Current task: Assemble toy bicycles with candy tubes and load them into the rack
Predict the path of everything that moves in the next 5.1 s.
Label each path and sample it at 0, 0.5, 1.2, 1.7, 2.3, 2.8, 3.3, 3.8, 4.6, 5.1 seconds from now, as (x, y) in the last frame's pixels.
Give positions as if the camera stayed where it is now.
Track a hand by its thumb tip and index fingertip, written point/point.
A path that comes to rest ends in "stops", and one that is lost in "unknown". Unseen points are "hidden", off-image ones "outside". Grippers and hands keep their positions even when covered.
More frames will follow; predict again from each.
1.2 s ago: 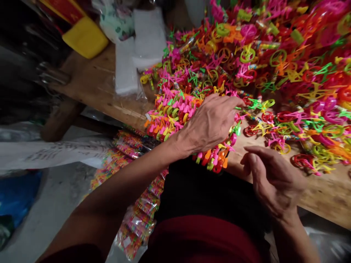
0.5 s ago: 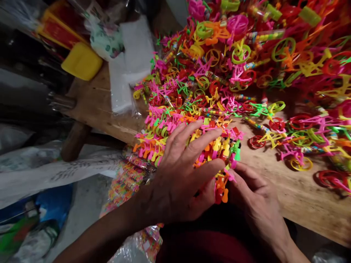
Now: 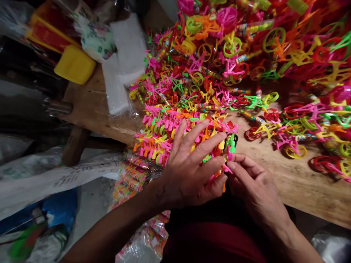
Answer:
yellow toy bicycle with red wheels: (262, 126) (262, 126) (262, 126) (256, 143) (249, 165) (264, 182) (235, 177) (225, 172) (229, 165) (229, 165)
left hand: (222, 171)/(223, 163) (224, 157)/(240, 124) (230, 148)/(247, 119) (238, 153)/(246, 115) (232, 149)/(243, 115) (237, 149)/(247, 114) (225, 147)/(245, 117) (226, 146)/(240, 117) (236, 160)/(240, 117) (238, 161)/(238, 117)
right hand: (226, 161)/(224, 161) (235, 155)/(234, 154) (236, 156)/(229, 162) (250, 115)/(244, 119) (265, 178)/(265, 172) (256, 184)/(251, 173) (233, 178)/(224, 172) (231, 172)/(223, 175) (272, 127)/(259, 126) unknown

